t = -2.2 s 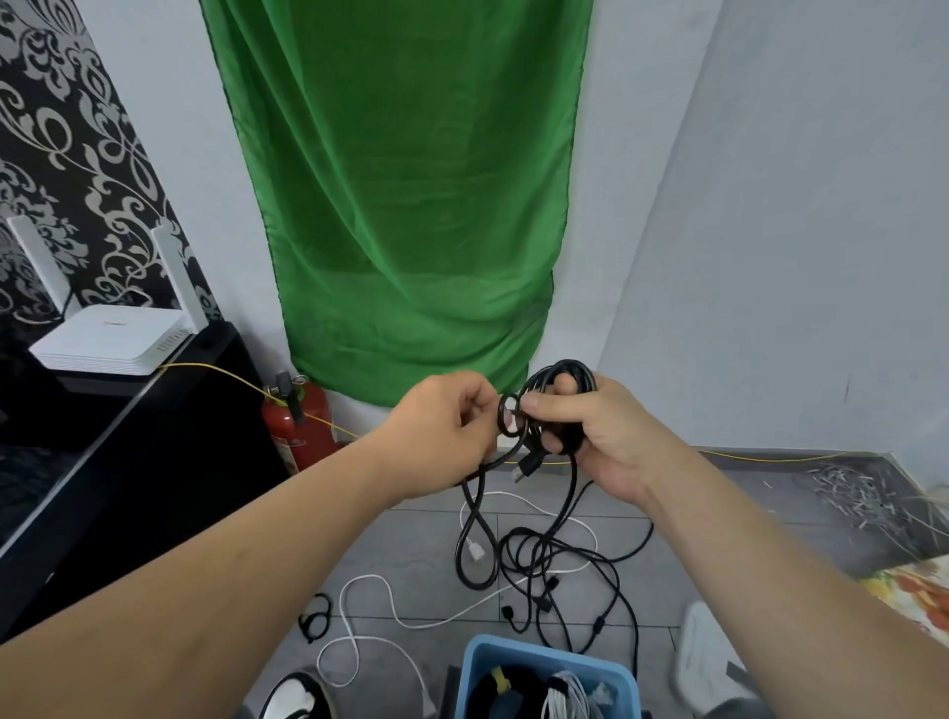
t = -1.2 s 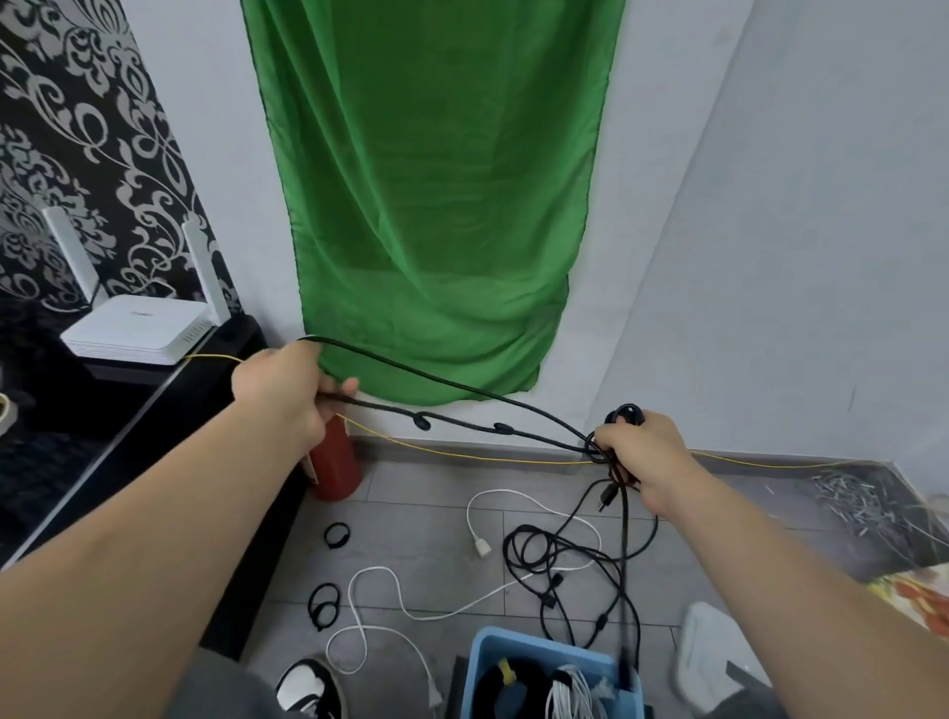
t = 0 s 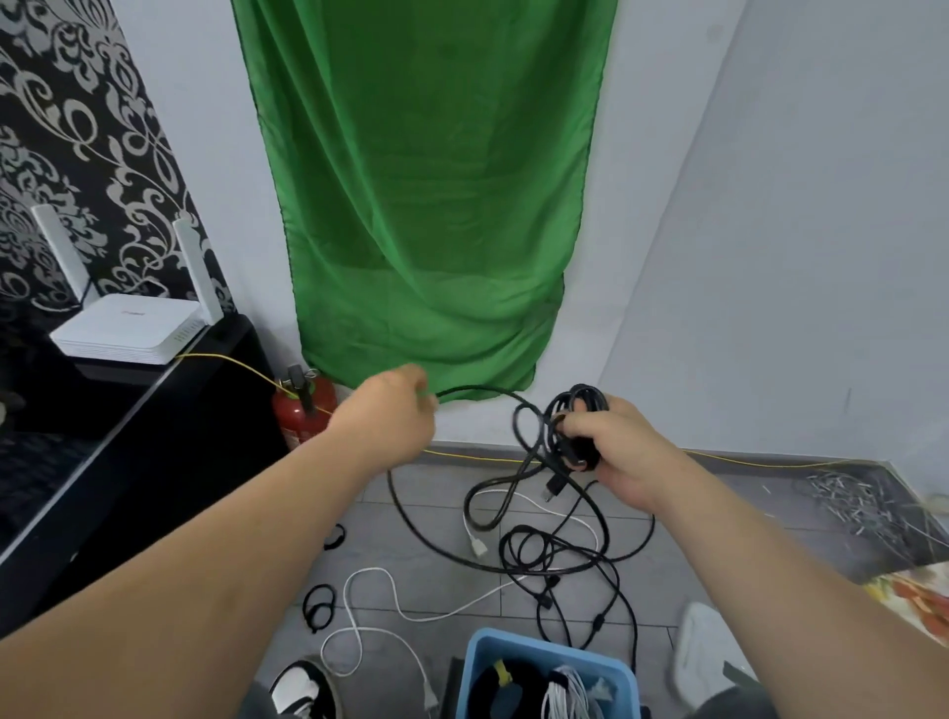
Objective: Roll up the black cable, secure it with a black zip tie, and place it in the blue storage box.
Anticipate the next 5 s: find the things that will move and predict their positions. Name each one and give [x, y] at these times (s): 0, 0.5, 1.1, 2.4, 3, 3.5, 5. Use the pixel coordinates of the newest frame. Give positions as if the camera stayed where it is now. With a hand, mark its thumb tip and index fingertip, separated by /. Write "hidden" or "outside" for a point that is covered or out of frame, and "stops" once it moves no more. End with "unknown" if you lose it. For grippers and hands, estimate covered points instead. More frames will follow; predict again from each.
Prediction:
black USB cable: [556, 437] [542, 436] [540, 425] [572, 438] [524, 414] [563, 397] [601, 450]
left hand: [428, 399]/[422, 389] [485, 436]/[496, 444] [523, 446]/[516, 427] [414, 360]/[426, 372] [494, 418]/[492, 445] [529, 514]/[524, 517] [349, 368]/[376, 363]
right hand: [557, 432]/[580, 413] [536, 425]/[564, 402] [532, 417]/[534, 410] [561, 400]/[596, 421] [544, 337]/[573, 382] [573, 342]/[557, 362] [599, 415]/[623, 432]

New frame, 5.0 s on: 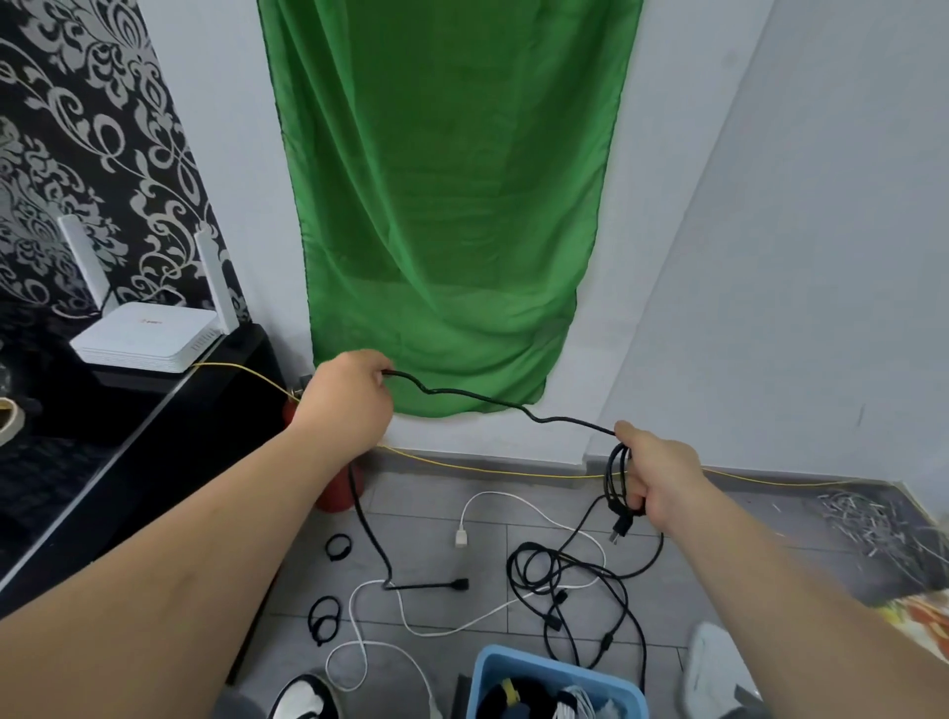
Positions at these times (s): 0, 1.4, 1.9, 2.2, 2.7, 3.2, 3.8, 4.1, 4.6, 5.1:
black USB cable: [615, 467] [572, 414] [616, 356] [575, 397] [516, 470] [521, 436] [598, 366] [541, 449] [546, 404] [541, 440]
left hand: [366, 381]/[392, 376] [544, 480]/[552, 489] [482, 529]/[524, 528] [509, 469]/[507, 469] [504, 409]/[494, 417] [494, 385]/[492, 411] [550, 494]/[544, 501] [486, 383]/[481, 387] [504, 479]/[502, 497] [494, 425]/[470, 439]
right hand: [612, 431]/[637, 449] [585, 368]/[578, 375] [586, 357]/[590, 373] [555, 403]/[572, 415] [507, 408]/[525, 468] [543, 371]/[551, 414] [573, 367]/[576, 388] [533, 397]/[527, 458] [580, 364]/[561, 370] [525, 414]/[528, 445]

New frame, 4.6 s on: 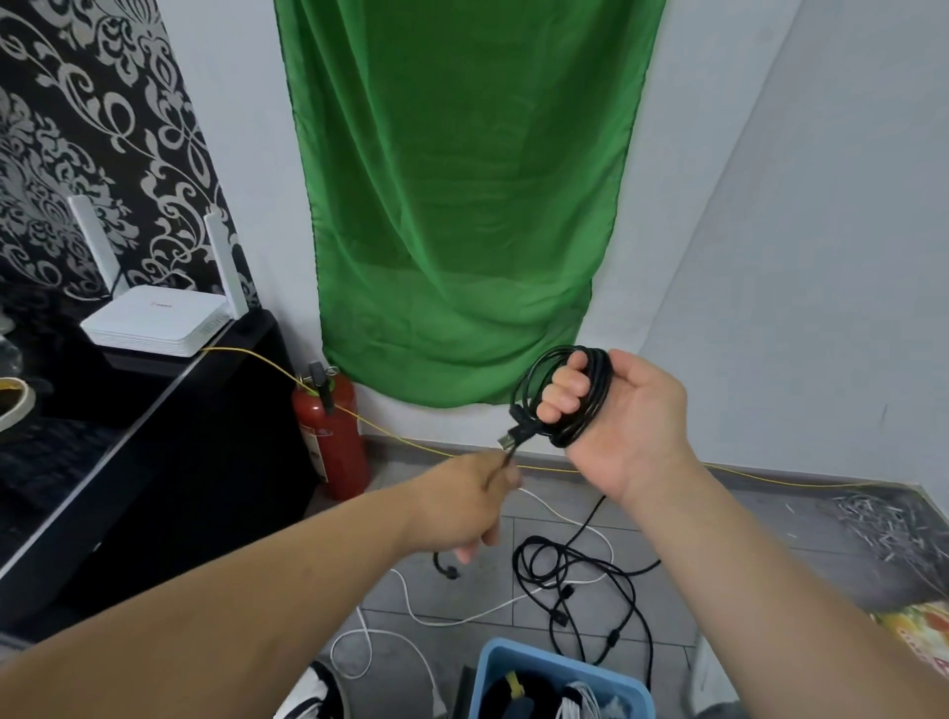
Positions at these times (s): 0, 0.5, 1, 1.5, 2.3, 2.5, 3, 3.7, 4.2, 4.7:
black USB cable: [560, 396] [555, 433] [519, 416] [573, 402] [500, 491] [498, 493] [429, 521] [414, 549] [403, 564] [416, 521]
left hand: [515, 471]/[513, 489] [507, 415]/[481, 429] [465, 433]/[467, 460] [529, 473]/[523, 488] [498, 465]/[498, 407] [494, 454]/[505, 416] [409, 468]/[422, 477] [365, 580]/[366, 589] [349, 653]/[340, 632] [347, 550]/[364, 542]
right hand: [597, 355]/[578, 360] [538, 406]/[540, 437] [550, 366]/[540, 387] [588, 353]/[562, 373] [494, 403]/[491, 470] [488, 416]/[461, 457] [416, 492]/[425, 506] [410, 520]/[431, 545] [402, 538]/[414, 558] [414, 493]/[429, 513]

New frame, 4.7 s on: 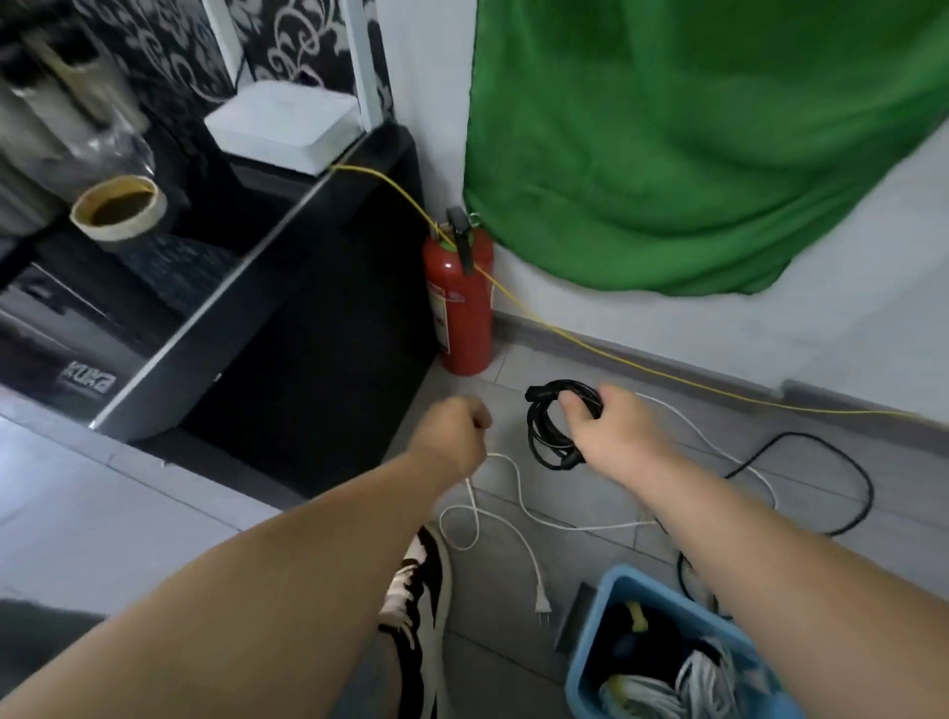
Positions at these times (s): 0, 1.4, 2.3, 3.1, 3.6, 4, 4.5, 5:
black USB cable: [559, 422] [759, 403] [752, 426] [736, 417] [767, 404] [785, 385] [778, 397] [766, 432]
black cable tie: hidden [798, 373] [782, 419] [749, 424] [791, 350] [820, 335] [827, 323] [851, 374]
left hand: [470, 433]/[488, 428] [748, 366]/[854, 286] [784, 345]/[808, 345] [757, 356]/[780, 317] [777, 349]/[813, 314] [793, 351]/[825, 305] [793, 346]/[817, 299] [796, 398]/[824, 363]
right hand: [563, 389]/[576, 416] [760, 320]/[762, 385] [769, 371]/[779, 405] [734, 414]/[727, 398] [731, 382]/[731, 381] [747, 359]/[789, 351] [756, 397]/[761, 321] [803, 359]/[748, 323]

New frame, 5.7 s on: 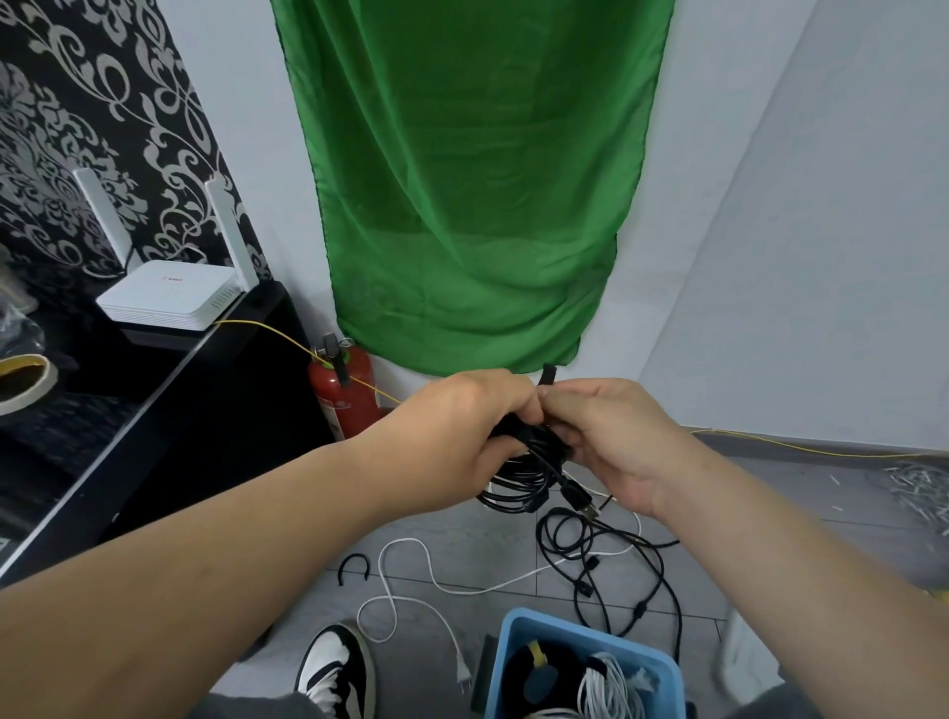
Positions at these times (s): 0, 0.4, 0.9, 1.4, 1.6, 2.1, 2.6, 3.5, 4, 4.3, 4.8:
black USB cable: [523, 465] [517, 475] [516, 478] [508, 462] [504, 458] [551, 453] [597, 428] [555, 449] [555, 562] [570, 648] [570, 689]
black cable tie: [546, 385] [546, 384] [540, 388] [516, 409] [512, 407] hidden hidden [563, 407] [558, 520] [565, 607] hidden
left hand: [517, 445]/[532, 424] [519, 443]/[531, 419] [518, 448]/[519, 421] [510, 424]/[505, 396] [510, 419]/[512, 396] [541, 400]/[539, 405] [574, 399]/[584, 408] [562, 417]/[550, 400] [539, 521]/[533, 519] [544, 613]/[531, 609] [541, 670]/[545, 622]
right hand: [537, 401]/[520, 409] [525, 404]/[516, 407] [525, 396]/[517, 411] [519, 427]/[514, 400] [512, 431]/[515, 394] [549, 417]/[553, 392] [598, 406]/[600, 385] [577, 405]/[574, 388] [565, 502]/[576, 538] [560, 598]/[595, 621] [584, 655]/[597, 673]

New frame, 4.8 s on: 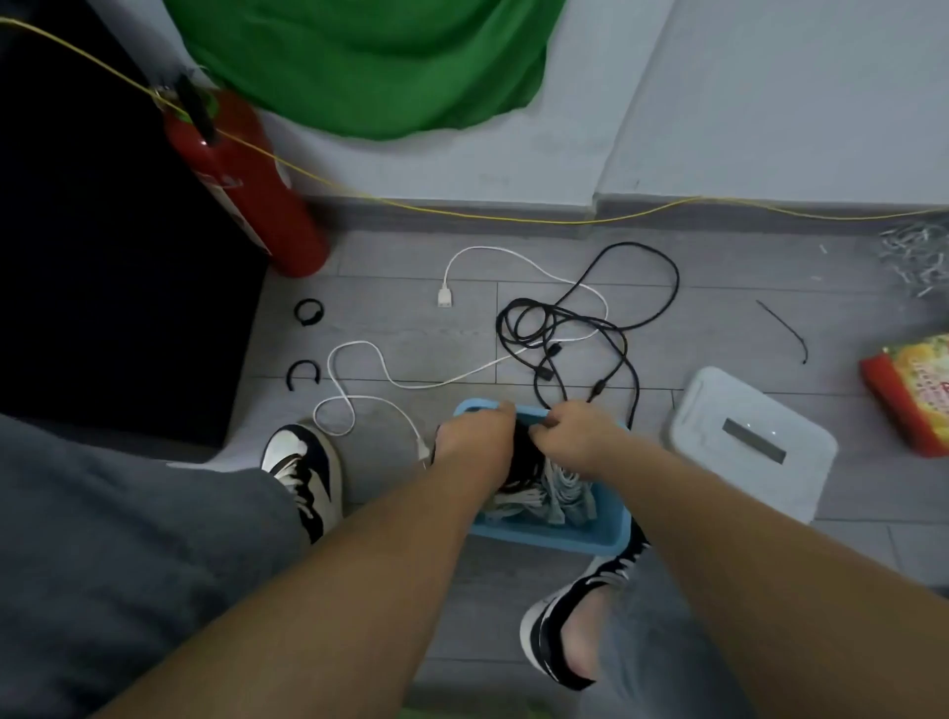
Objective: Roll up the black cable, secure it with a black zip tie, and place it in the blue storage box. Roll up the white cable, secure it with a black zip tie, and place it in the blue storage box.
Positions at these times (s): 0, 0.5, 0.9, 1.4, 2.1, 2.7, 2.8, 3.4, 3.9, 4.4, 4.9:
black USB cable: [522, 457] [514, 457] [503, 460] stops
white power cable: [409, 385] [409, 385] [409, 385] [409, 385] [380, 367] [367, 360] [358, 345] outside outside [517, 26] outside
left hand: [493, 444]/[499, 404] [487, 467]/[490, 438] [487, 414]/[484, 424] [428, 424]/[423, 410] [386, 413]/[386, 393] [385, 391]/[392, 372] [388, 347]/[397, 334] [327, 67]/[322, 66] [494, 32]/[493, 37] [510, 210]/[488, 233] outside
right hand: [536, 428]/[548, 441] [522, 476]/[522, 455] [524, 445]/[525, 452] [477, 397]/[466, 396] [430, 373]/[422, 380] [430, 367]/[429, 341] [424, 351]/[430, 317] [430, 66]/[445, 57] outside outside [491, 57]/[458, 71]

